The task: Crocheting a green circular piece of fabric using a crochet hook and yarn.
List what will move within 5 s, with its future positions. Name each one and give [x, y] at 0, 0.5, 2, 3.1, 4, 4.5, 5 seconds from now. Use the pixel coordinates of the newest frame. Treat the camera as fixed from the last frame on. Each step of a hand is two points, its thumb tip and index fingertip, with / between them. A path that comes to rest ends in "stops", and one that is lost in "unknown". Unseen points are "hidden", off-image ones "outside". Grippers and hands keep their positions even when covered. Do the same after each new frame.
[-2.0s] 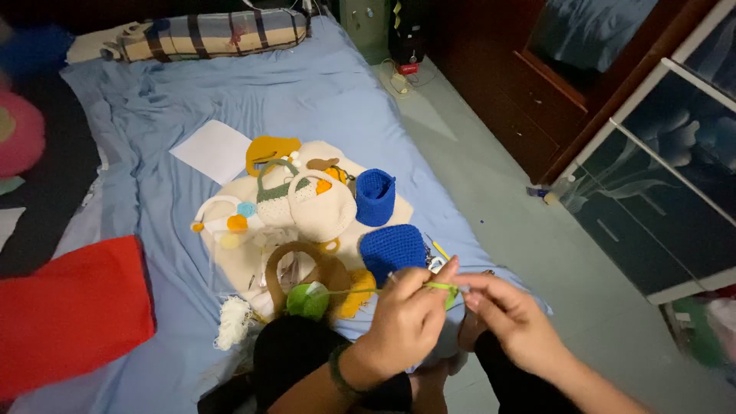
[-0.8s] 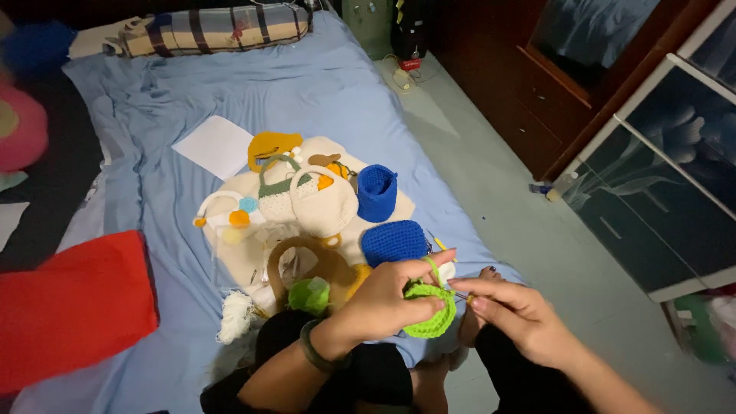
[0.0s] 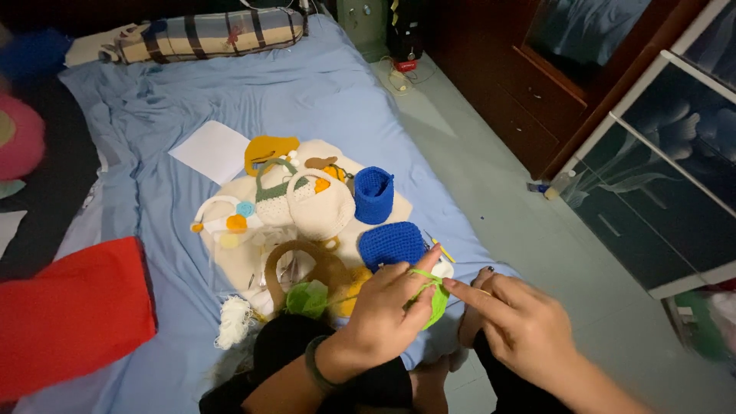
green crocheted circle: [434, 304] [448, 287] [441, 301] [429, 311] [431, 291] [431, 298] [428, 303]
left hand: [431, 293]/[438, 250] [444, 292]/[432, 256] [444, 300]/[445, 255] [435, 309]/[452, 268] [439, 290]/[446, 253] [434, 295]/[425, 249] [439, 300]/[444, 260]
right hand: [487, 310]/[451, 284] [471, 297]/[456, 281] [477, 292]/[469, 280] [478, 303]/[452, 291] [485, 309]/[459, 280] [475, 296]/[452, 273] [488, 316]/[453, 288]

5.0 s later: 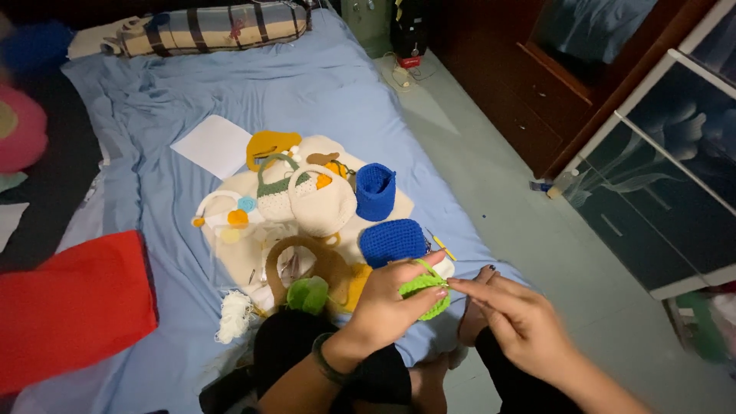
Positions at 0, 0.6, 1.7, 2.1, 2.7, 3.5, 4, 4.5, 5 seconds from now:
green crocheted circle: [427, 299] [441, 292] [434, 311] [431, 312] [446, 279] [426, 293] [449, 284] [424, 299] [432, 310]
yellow-handled crochet hook: [465, 290] [466, 280] [468, 297] [462, 294] [466, 279] [469, 298] [467, 284] [482, 287] [470, 296]
left hand: [438, 296]/[443, 256] [449, 287]/[439, 244] [440, 308]/[453, 271] [430, 293]/[447, 256] [445, 285]/[428, 249] [440, 301]/[444, 275] [450, 288]/[453, 254] [433, 304]/[447, 254] [441, 309]/[454, 275]
right hand: [486, 312]/[452, 284] [471, 289]/[459, 267] [479, 303]/[454, 288] [495, 316]/[451, 294] [474, 290]/[460, 276] [480, 308]/[452, 291] [475, 290]/[454, 272] [497, 306]/[476, 288] [480, 304]/[454, 287]

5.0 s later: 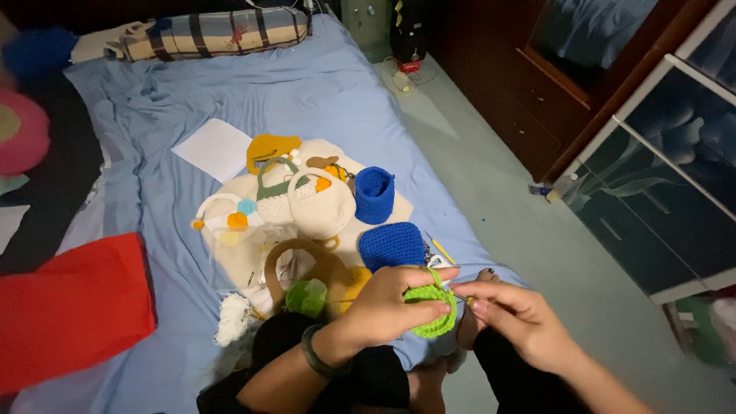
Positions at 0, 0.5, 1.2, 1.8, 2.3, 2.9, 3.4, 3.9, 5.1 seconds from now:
green crocheted circle: [431, 313] [426, 313] [434, 279] [424, 299] [438, 296] [419, 305] [424, 311] [433, 310] [446, 291]
yellow-handled crochet hook: [469, 300] [464, 299] [471, 297] [477, 296] [462, 295] [466, 289] [468, 303] [468, 291] [462, 274]
left hand: [440, 313]/[453, 279] [425, 302]/[444, 277] [435, 285]/[425, 249] [417, 296]/[422, 288] [434, 297]/[454, 262] [425, 307]/[440, 257] [428, 311]/[444, 278] [430, 297]/[446, 261] [443, 295]/[431, 252]
right hand: [479, 308]/[454, 291] [479, 308]/[450, 296] [472, 298]/[450, 272] [487, 311]/[453, 287] [470, 303]/[447, 288] [484, 304]/[470, 292] [479, 309]/[456, 284] [476, 299]/[455, 282] [465, 294]/[453, 280]

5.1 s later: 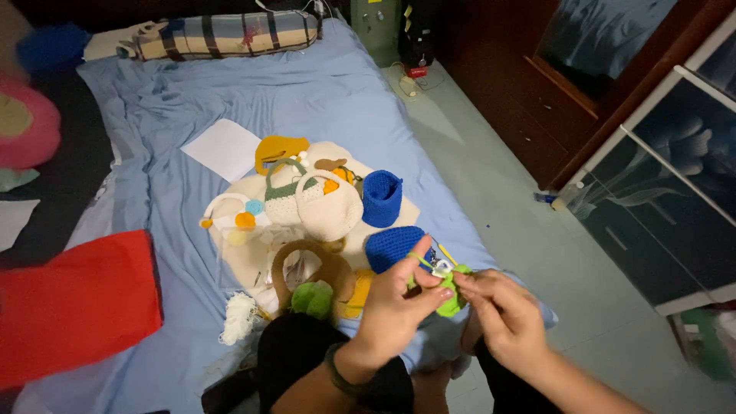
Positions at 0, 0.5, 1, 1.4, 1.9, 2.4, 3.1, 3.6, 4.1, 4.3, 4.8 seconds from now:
green crocheted circle: [450, 293] [434, 306] [449, 301] [430, 300] [408, 318] [428, 312] [435, 309] [435, 305] [436, 287] [443, 295] [420, 316]
yellow-handled crochet hook: [466, 276] [466, 294] [467, 288] [465, 285] [461, 310] [464, 297] [480, 295] [464, 290] [461, 295] [460, 297] [457, 302]
left hand: [446, 296]/[435, 254] [429, 298]/[439, 260] [448, 294]/[462, 261] [440, 298]/[448, 261] [412, 325]/[446, 289] [437, 312]/[452, 272] [432, 295]/[445, 261] [435, 295]/[440, 273] [445, 287]/[430, 251] [445, 299]/[434, 297] [418, 306]/[419, 301]
right hand: [468, 296]/[457, 282] [486, 310]/[456, 291] [474, 300]/[457, 282] [470, 293]/[467, 285] [482, 316]/[467, 314] [474, 304]/[451, 289] [488, 317]/[453, 291] [490, 318]/[455, 287] [468, 299]/[452, 282] [467, 295]/[459, 285] [473, 315]/[442, 299]

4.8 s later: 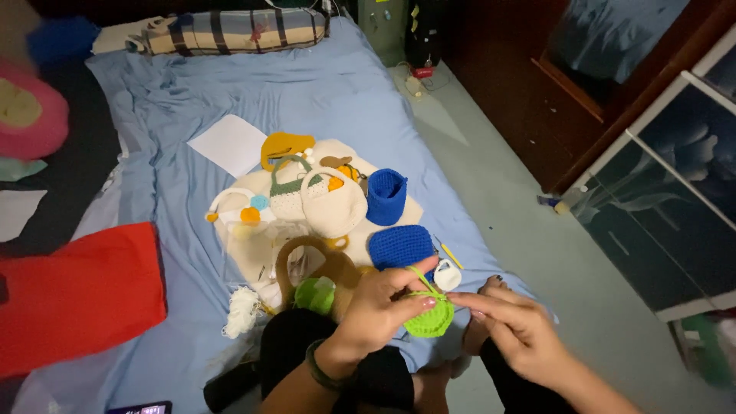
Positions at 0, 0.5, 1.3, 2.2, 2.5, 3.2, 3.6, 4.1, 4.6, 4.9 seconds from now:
green crocheted circle: [429, 315] [438, 315] [426, 313] [437, 314] [438, 306] [441, 301] [434, 291] [452, 286] [427, 304] [430, 318]
yellow-handled crochet hook: [466, 304] [471, 305] [479, 307] [473, 303] [492, 301] [486, 290] [472, 296] [472, 292] [489, 292] [482, 313]
left hand: [427, 306]/[428, 301] [445, 307]/[459, 274] [430, 317]/[462, 279] [440, 304]/[456, 271] [443, 301]/[454, 271] [447, 301]/[431, 302] [452, 301]/[458, 259] [453, 290]/[466, 259] [438, 306]/[454, 274] [438, 325]/[463, 291]
right hand: [481, 317]/[451, 300] [480, 316]/[456, 295] [502, 323]/[489, 312] [499, 321]/[463, 304] [500, 316]/[464, 293] [492, 309]/[465, 281] [495, 317]/[462, 291] [481, 298]/[460, 280] [500, 310]/[475, 293] [496, 318]/[481, 314]

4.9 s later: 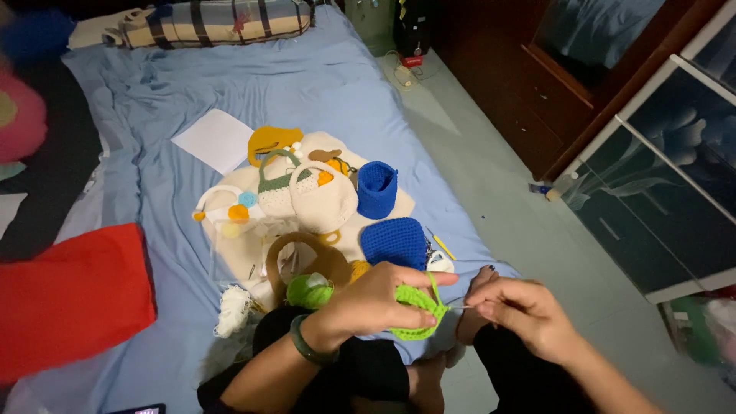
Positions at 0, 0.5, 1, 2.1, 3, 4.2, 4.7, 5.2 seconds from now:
green crocheted circle: [417, 314] [426, 307] [424, 308] [424, 298] [419, 303] [428, 310] [440, 287] [425, 299]
yellow-handled crochet hook: [470, 306] [466, 295] [476, 295] [464, 292] [473, 288] [479, 291] [464, 279] [463, 291]
left hand: [425, 321]/[450, 286] [434, 309]/[446, 267] [426, 298]/[441, 265] [433, 297]/[438, 259] [425, 307]/[441, 251] [425, 295]/[444, 256] [440, 286]/[433, 244] [427, 296]/[435, 262]
right hand: [484, 311]/[469, 308] [474, 301]/[447, 289] [485, 312]/[451, 290] [475, 302]/[449, 287] [493, 307]/[469, 289] [492, 310]/[453, 289] [466, 291]/[456, 278] [497, 318]/[454, 288]

